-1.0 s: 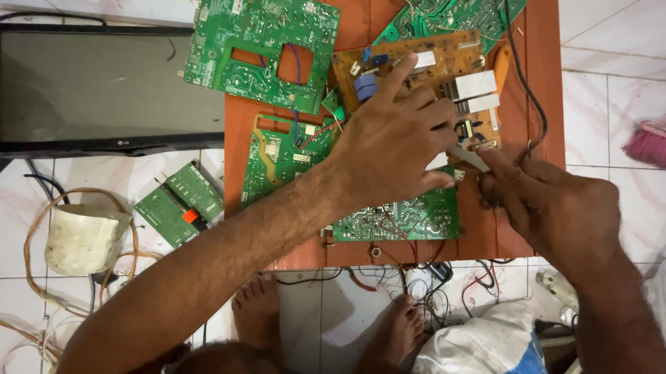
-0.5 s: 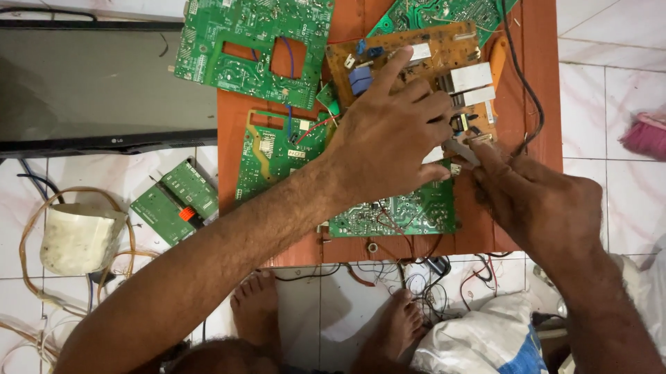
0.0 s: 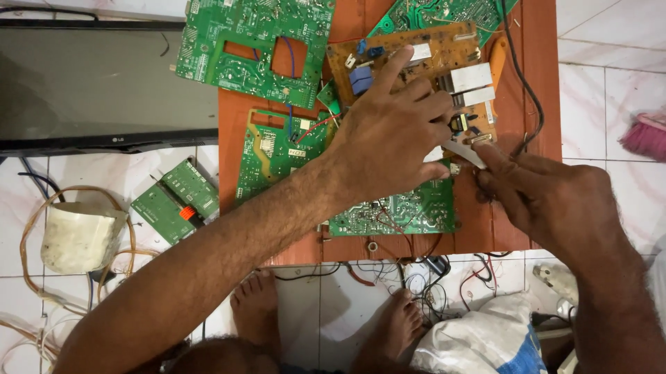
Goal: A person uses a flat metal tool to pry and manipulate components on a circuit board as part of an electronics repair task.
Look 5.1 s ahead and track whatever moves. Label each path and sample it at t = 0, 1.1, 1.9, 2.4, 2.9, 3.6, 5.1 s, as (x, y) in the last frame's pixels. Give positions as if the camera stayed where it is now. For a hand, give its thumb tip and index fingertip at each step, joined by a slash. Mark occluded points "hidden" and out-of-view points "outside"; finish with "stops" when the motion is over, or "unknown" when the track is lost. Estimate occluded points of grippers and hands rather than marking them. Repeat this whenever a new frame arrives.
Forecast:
right hand: (496, 180)/(483, 148) (496, 180)/(491, 147) (492, 171)/(482, 138) (487, 177)/(476, 142) (487, 171)/(480, 137) (488, 178)/(476, 143) (482, 176)/(475, 144)

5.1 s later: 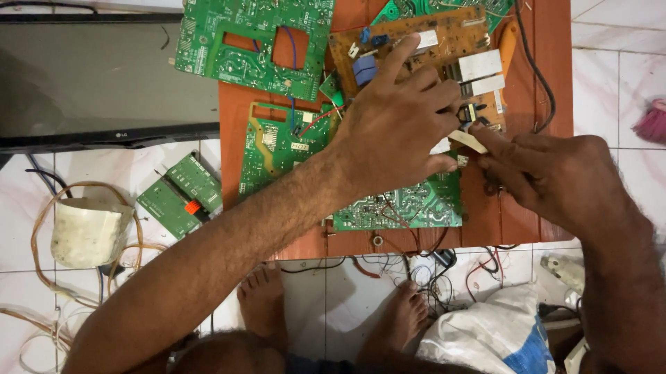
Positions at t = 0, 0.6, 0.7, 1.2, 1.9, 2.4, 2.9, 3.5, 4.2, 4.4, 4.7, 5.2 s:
flat metal blade tool: (472, 142) (476, 142) (478, 139) (475, 141) (478, 143) (475, 141) (478, 138) (478, 142) (486, 141) (482, 144) stops
left hand: (454, 159)/(446, 119) (452, 158)/(453, 116) (453, 156)/(457, 114) (453, 156)/(450, 123) (452, 156)/(445, 125) (453, 153)/(455, 120) (453, 152)/(455, 115) (453, 158)/(442, 125) (453, 158)/(460, 113) (452, 155)/(458, 113) (452, 157)/(457, 112) (454, 153)/(457, 119)
right hand: (490, 167)/(482, 134) (503, 153)/(480, 134) (505, 151)/(485, 125) (494, 161)/(482, 129) (499, 161)/(488, 143) (502, 152)/(484, 125) (495, 154)/(484, 130) (500, 155)/(488, 134) (505, 156)/(501, 128) (498, 166)/(497, 134) (500, 166)/(495, 135) (502, 166)/(503, 136)

